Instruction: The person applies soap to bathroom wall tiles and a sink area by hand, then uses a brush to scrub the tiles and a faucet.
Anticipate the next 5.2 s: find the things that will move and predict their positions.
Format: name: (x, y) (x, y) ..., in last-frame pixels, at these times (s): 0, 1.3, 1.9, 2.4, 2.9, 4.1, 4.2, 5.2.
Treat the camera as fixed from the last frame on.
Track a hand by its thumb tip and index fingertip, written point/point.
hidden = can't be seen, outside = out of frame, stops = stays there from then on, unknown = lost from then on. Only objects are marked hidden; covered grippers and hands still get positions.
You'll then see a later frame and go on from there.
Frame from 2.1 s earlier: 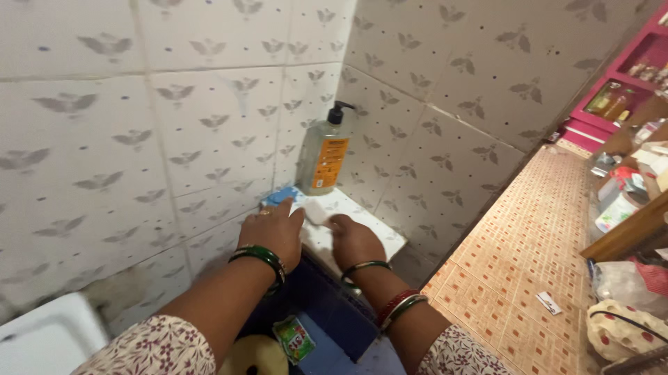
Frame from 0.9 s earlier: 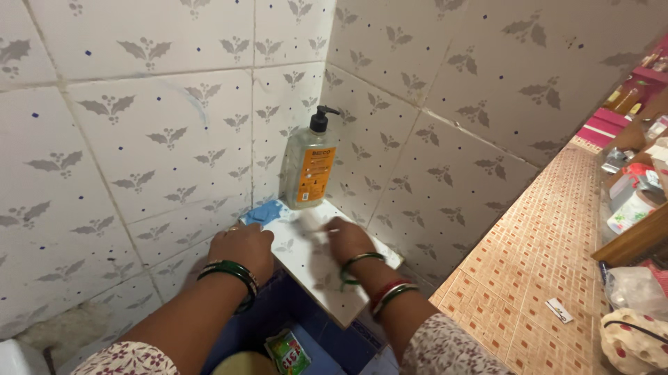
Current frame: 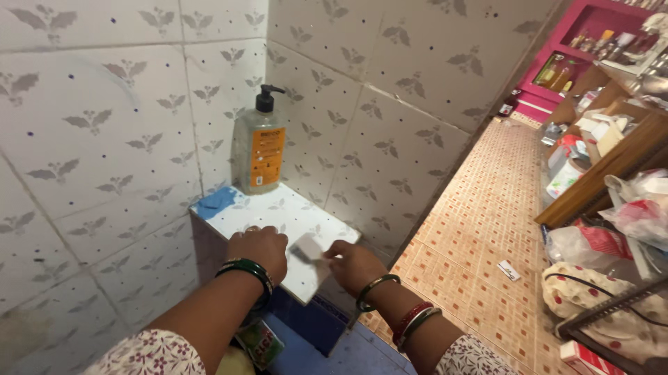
small scrub brush with pale handle: (314, 252) (318, 238) (316, 216) (233, 222) (226, 222) (314, 259) (305, 271) outside
left hand: (279, 254)/(279, 249) (262, 241)/(264, 237) (223, 247)/(226, 243) (195, 239)/(200, 238) (182, 243)/(183, 247) (239, 251)/(245, 248) (237, 252)/(242, 249) outside
right hand: (333, 262)/(331, 259) (333, 259)/(332, 254) (330, 229)/(333, 230) (257, 232)/(256, 230) (242, 232)/(244, 231) (329, 277)/(331, 270) (316, 289)/(319, 279) outside

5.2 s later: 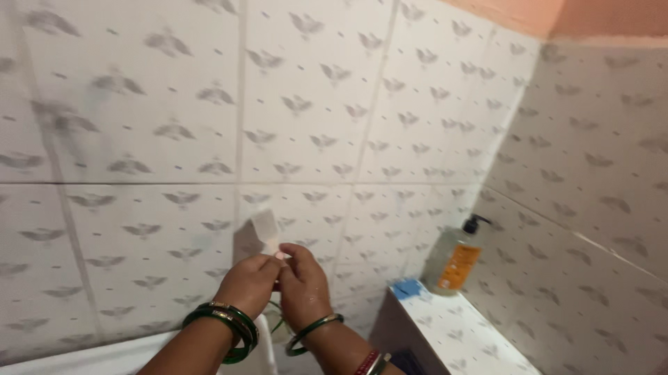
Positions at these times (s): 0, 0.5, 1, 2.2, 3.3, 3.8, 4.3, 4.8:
small scrub brush with pale handle: (270, 240) (87, 159) outside (34, 15) (197, 209) (202, 237) (239, 115) (261, 53)
left hand: (280, 256)/(285, 267) (75, 190)/(99, 200) outside outside (178, 206)/(170, 211) (196, 236)/(178, 239) (204, 105)/(202, 127) (243, 63)/(228, 78)
right hand: (283, 266)/(282, 248) (106, 244)/(110, 225) (55, 217)/(70, 215) (152, 178)/(177, 171) (208, 225)/(220, 224) (218, 236)/(228, 234) (237, 229)/(243, 229) (256, 237)/(261, 237)

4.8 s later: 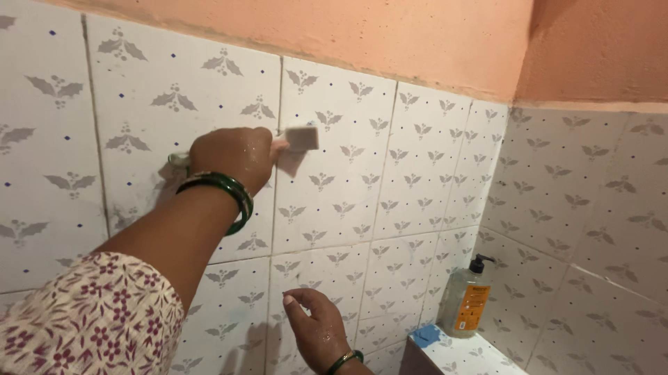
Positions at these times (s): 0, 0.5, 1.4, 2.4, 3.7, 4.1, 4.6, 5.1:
small scrub brush with pale handle: (289, 141) (305, 203) (246, 131) (123, 358) (41, 363) outside outside outside
left hand: (276, 151)/(261, 161) (280, 203)/(274, 206) (233, 136)/(212, 153) (114, 359)/(85, 363) (20, 374)/outside outside outside outside
right hand: (289, 298)/(290, 297) (297, 306)/(297, 304) (282, 319)/(284, 317) (182, 365)/(192, 358) (58, 374)/(76, 304) outside/(63, 311) outside/(42, 337) outside/(23, 353)

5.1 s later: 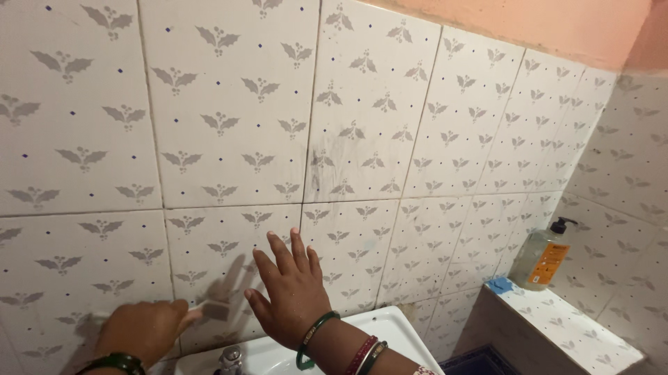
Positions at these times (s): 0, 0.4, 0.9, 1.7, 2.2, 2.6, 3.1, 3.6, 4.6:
small scrub brush with pale handle: (204, 311) (205, 124) (274, 202) (329, 175) (334, 292) (382, 173) (398, 164) (386, 260) (425, 155)
left hand: (197, 311)/(175, 318) (196, 136)/(174, 156) (263, 206)/(244, 211) (322, 178)/(299, 190) (330, 291)/(316, 293) (378, 172)/(356, 185) (392, 170)/(371, 178) (388, 260)/(368, 264) (424, 165)/(400, 173)
right hand: (250, 295)/(258, 253) (261, 281)/(273, 242) (288, 274)/(300, 239) (335, 276)/(345, 249) (371, 278)/(373, 264) (400, 255)/(405, 233) (413, 262)/(414, 244) (420, 262)/(417, 243) (428, 266)/(424, 246)

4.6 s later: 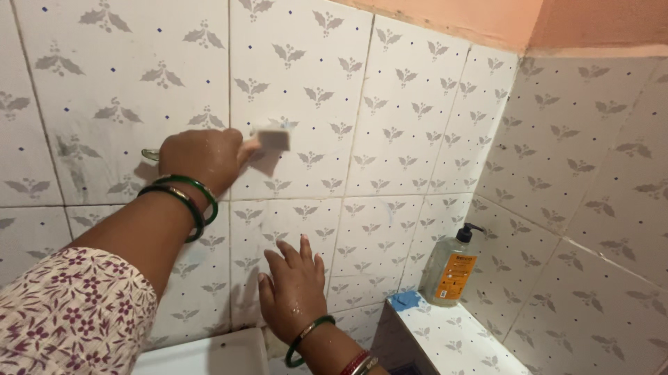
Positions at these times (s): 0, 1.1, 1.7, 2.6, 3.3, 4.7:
small scrub brush with pale handle: (261, 142) (257, 297) (283, 297) (297, 199) (282, 182) (225, 260)
left hand: (254, 154)/(232, 164) (252, 294)/(238, 296) (278, 299)/(264, 301) (288, 207)/(271, 213) (273, 191)/(256, 197) (214, 263)/(198, 268)
right hand: (265, 279)/(270, 255) (282, 303)/(280, 292) (309, 299)/(307, 290) (307, 289)/(307, 275) (300, 285)/(305, 261) (234, 312)/(241, 289)

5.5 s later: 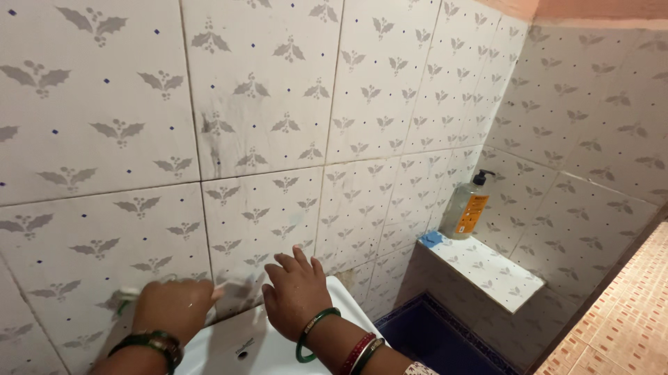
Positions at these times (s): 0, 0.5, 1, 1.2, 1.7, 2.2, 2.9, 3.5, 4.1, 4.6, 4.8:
small scrub brush with pale handle: (223, 292) (206, 257) (144, 177) (158, 306) (133, 267) (69, 221) (116, 235) (208, 259) (234, 244) (250, 159) (263, 240)
left hand: (220, 293)/(199, 301) (188, 268)/(174, 275) (124, 195)/(96, 213) (139, 314)/(121, 323) (114, 282)/(92, 293) (48, 250)/(13, 274) (101, 261)/(84, 271) (197, 265)/(178, 273) (225, 249)/(206, 259) (242, 173)/(218, 185) (246, 242)/(239, 249)
right hand: (268, 291)/(269, 271) (249, 302)/(251, 281) (243, 302)/(245, 280) (241, 307)/(241, 286) (219, 317)/(220, 295) (205, 325)/(206, 303) (202, 323)/(203, 301) (240, 305)/(241, 279) (263, 300)/(265, 280) (277, 296)/(278, 278) (281, 293)/(283, 277)

